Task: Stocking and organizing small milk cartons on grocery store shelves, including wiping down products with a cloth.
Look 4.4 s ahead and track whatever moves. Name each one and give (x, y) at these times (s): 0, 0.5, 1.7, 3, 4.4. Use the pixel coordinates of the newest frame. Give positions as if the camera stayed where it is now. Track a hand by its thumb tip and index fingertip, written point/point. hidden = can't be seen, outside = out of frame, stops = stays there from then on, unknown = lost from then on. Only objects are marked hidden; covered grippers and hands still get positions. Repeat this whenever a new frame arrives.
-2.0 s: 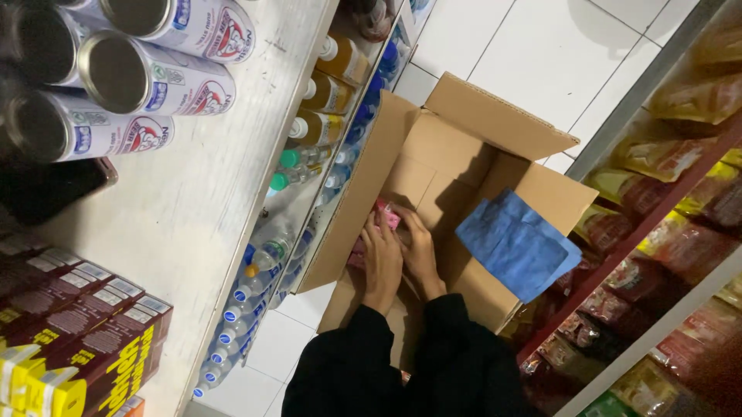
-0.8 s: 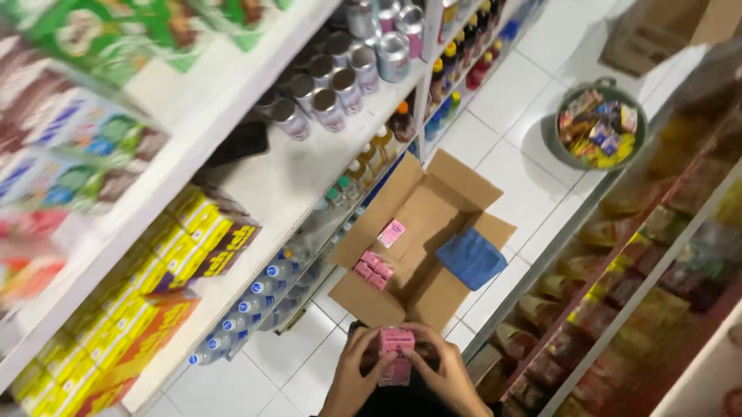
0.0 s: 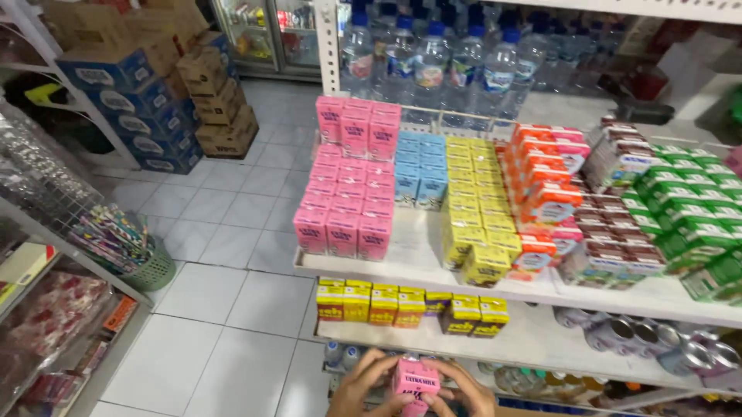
pink Ultra Milk carton: (415, 386) (298, 167) (312, 136) (322, 136) (311, 124)
left hand: (408, 402)/(404, 360) (291, 187)/(283, 152) (307, 136)/(299, 112) (323, 144)/(309, 112) (325, 140)/(320, 114)
right hand: (426, 397)/(428, 362) (306, 187)/(304, 152) (343, 137)/(335, 115) (357, 142)/(380, 106) (353, 139)/(353, 111)

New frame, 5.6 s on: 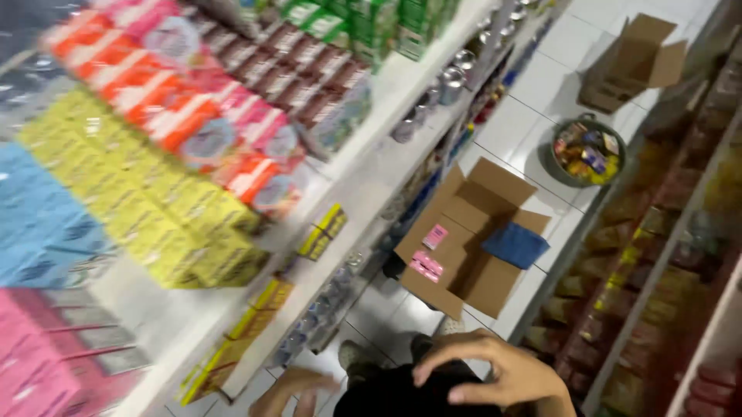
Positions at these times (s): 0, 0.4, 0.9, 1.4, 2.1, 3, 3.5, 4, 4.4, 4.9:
pink Ultra Milk carton: (435, 236) (435, 236) (435, 236) (435, 236) (455, 247) (483, 276) (465, 311) (367, 367) (144, 350) (40, 284)
left hand: (313, 406)/(314, 393) (454, 301)/(454, 297) (480, 248)/(473, 243) (475, 242)/(466, 220) (468, 243)/(458, 231) (492, 275)/(483, 252) (475, 330)/(457, 306) outside outside outside
right hand: (450, 405)/(427, 390) (569, 296)/(557, 289) (519, 250)/(509, 246) (474, 239)/(477, 239) (463, 232)/(466, 234) (498, 264)/(497, 250) (480, 319)/(473, 298) (372, 410)/(350, 375) outside outside

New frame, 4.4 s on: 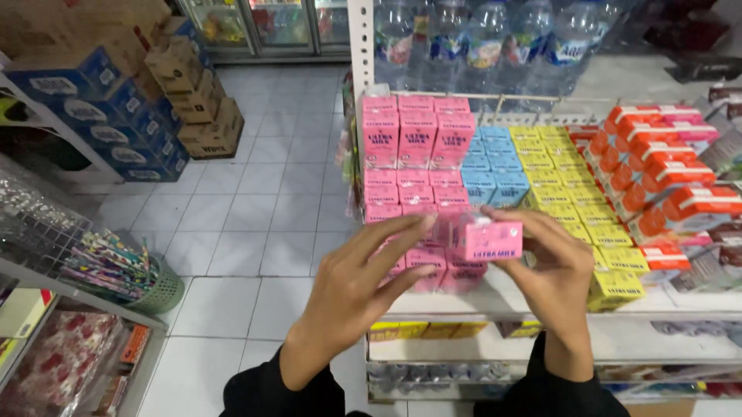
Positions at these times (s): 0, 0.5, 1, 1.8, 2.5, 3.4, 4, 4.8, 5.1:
pink Ultra Milk carton: (487, 240) (462, 162) (450, 177) (447, 177) (448, 173) (437, 167) (438, 177) stops
left hand: (427, 274)/(429, 221) (422, 141)/(426, 112) (426, 146)/(431, 122) (427, 148)/(433, 121) (436, 169)/(426, 122) (436, 164)/(425, 119) (436, 167)/(427, 117) outside outside
right hand: (487, 256)/(494, 215) (464, 173)/(480, 142) (455, 183)/(467, 154) (452, 183)/(466, 156) (453, 184)/(466, 160) (453, 172)/(449, 141) (450, 171)/(451, 137) outside outside

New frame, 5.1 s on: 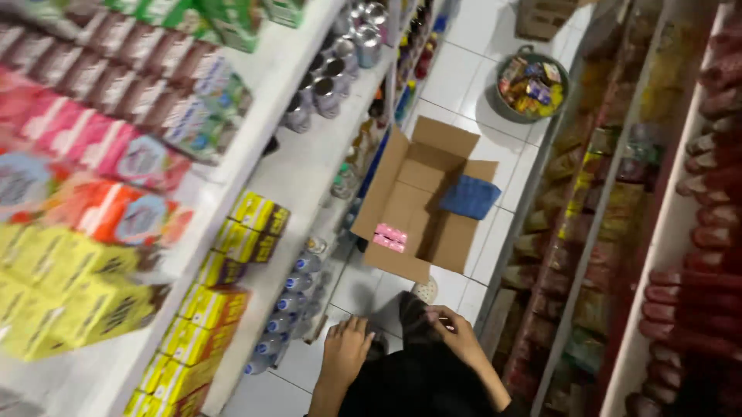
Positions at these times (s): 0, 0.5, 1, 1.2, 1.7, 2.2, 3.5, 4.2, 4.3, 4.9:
pink Ultra Milk carton: hidden (418, 220) (418, 220) (418, 220) (420, 214) (422, 210) (417, 286) outside outside outside
left hand: (373, 333)/(365, 321) (404, 247)/(403, 238) (413, 227)/(419, 217) (411, 224)/(417, 216) (409, 220)/(416, 208) (410, 216)/(416, 205) (412, 299)/(388, 273) outside outside outside
right hand: (434, 322)/(428, 310) (461, 224)/(455, 217) (428, 229)/(432, 215) (427, 225)/(427, 214) (421, 221)/(421, 208) (429, 215)/(424, 202) (424, 277)/(406, 252) outside outside outside

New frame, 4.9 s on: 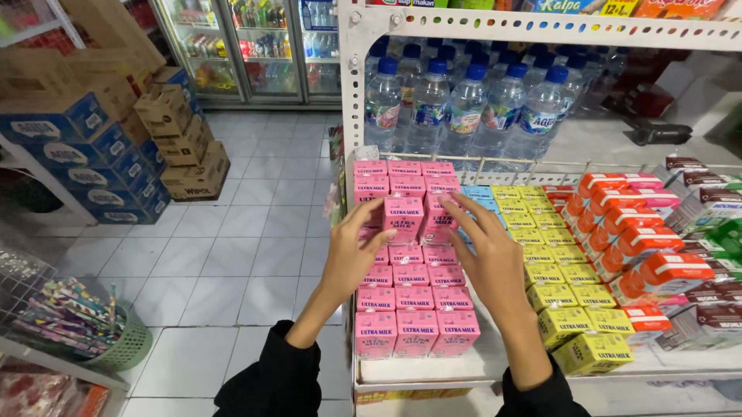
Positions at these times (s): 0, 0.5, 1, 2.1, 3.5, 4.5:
left hand: (394, 230)/(383, 198) (397, 237)/(386, 218) (400, 237)/(389, 217) (423, 230)/(413, 168) outside outside
right hand: (445, 234)/(445, 199) (447, 233)/(448, 197) (448, 232)/(446, 198) (446, 231)/(450, 193) outside outside

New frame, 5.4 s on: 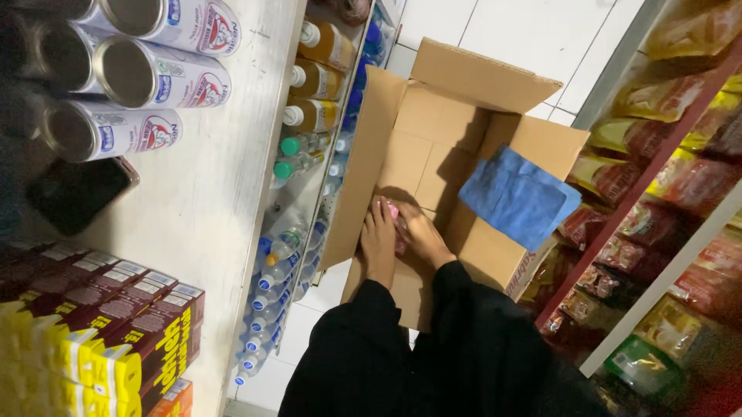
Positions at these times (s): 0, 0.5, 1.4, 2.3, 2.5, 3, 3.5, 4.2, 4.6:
pink Ultra Milk carton: (394, 218) (409, 242) outside outside outside outside outside outside hidden
blue cloth: (519, 197) (519, 197) (519, 197) (519, 197) (519, 197) (454, 178) (314, 380) outside outside
left hand: (385, 220)/(379, 197) (409, 248)/(392, 221) outside outside outside outside outside outside outside
right hand: (395, 228)/(392, 202) (421, 243)/(416, 224) outside outside (333, 412)/(337, 374) (441, 193)/(435, 179) (322, 373)/(308, 357) outside unknown

